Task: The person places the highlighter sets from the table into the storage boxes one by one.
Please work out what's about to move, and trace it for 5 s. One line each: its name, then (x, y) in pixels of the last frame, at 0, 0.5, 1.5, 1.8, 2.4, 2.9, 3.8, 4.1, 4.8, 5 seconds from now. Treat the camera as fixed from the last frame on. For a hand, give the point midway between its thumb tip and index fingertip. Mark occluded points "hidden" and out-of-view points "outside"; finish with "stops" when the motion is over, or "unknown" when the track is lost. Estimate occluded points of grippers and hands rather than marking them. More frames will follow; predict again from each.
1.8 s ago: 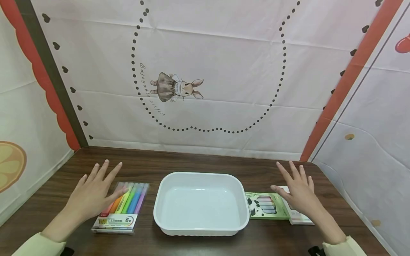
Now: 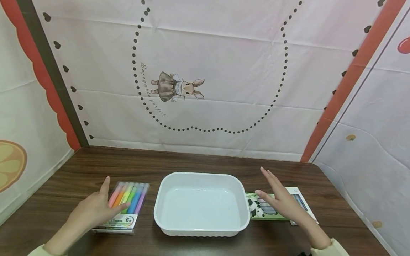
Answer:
left hand: (114, 191) (114, 196) (119, 199) (120, 199) (120, 198) (122, 196) (118, 193) stops
right hand: (256, 180) (254, 182) (247, 185) (244, 187) (241, 190) (240, 191) stops

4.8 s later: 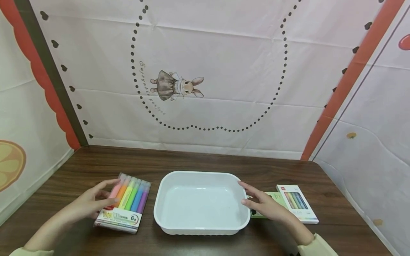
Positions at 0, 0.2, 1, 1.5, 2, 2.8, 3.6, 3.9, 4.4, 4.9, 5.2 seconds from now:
clear pack of neon highlighters: (124, 203) (126, 202) (125, 204) (125, 202) (124, 200) (126, 198) (129, 196) (132, 195) (134, 194) (138, 193) (141, 193)
left hand: (114, 190) (115, 191) (113, 196) (111, 195) (113, 193) (115, 189) (119, 186) (121, 186) (124, 185) (128, 184) (130, 183)

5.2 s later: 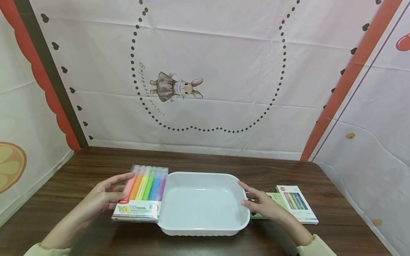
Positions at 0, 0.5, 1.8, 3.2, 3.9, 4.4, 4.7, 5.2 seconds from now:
clear pack of neon highlighters: (141, 194) (146, 192) (156, 190) (169, 193) (173, 194) (176, 196) (177, 196) (182, 198)
left hand: (130, 184) (134, 183) (144, 180) (156, 185) (161, 186) (164, 186) (166, 186) (172, 188)

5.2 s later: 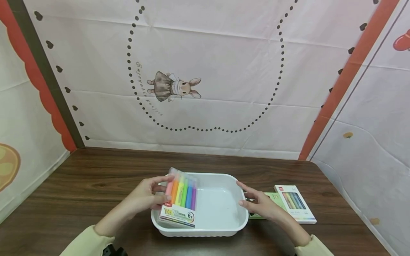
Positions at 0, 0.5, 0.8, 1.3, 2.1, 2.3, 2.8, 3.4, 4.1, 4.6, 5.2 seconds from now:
clear pack of neon highlighters: (179, 198) (180, 199) (181, 199) (183, 200) (185, 203) (189, 207) stops
left hand: (170, 188) (173, 190) (174, 191) (177, 192) (172, 194) (172, 194) (170, 191) (162, 187) (157, 187) (156, 188) (156, 191)
right hand: (236, 192) (236, 193) (236, 192) (236, 192) (236, 192) (236, 192) (236, 193) (236, 195) (246, 191) (253, 189) (264, 188)

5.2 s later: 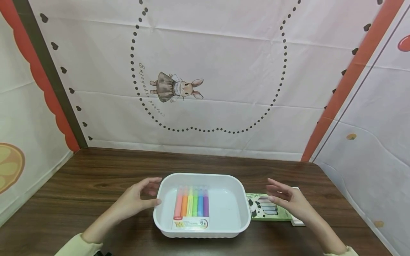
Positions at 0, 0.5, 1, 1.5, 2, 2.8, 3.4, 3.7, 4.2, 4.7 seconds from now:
left hand: (158, 191) (160, 193) (161, 194) (164, 195) stops
right hand: (266, 189) (276, 190) (286, 191) (297, 190) (303, 191) (309, 194) (310, 198) (311, 200) (312, 203) (311, 206)

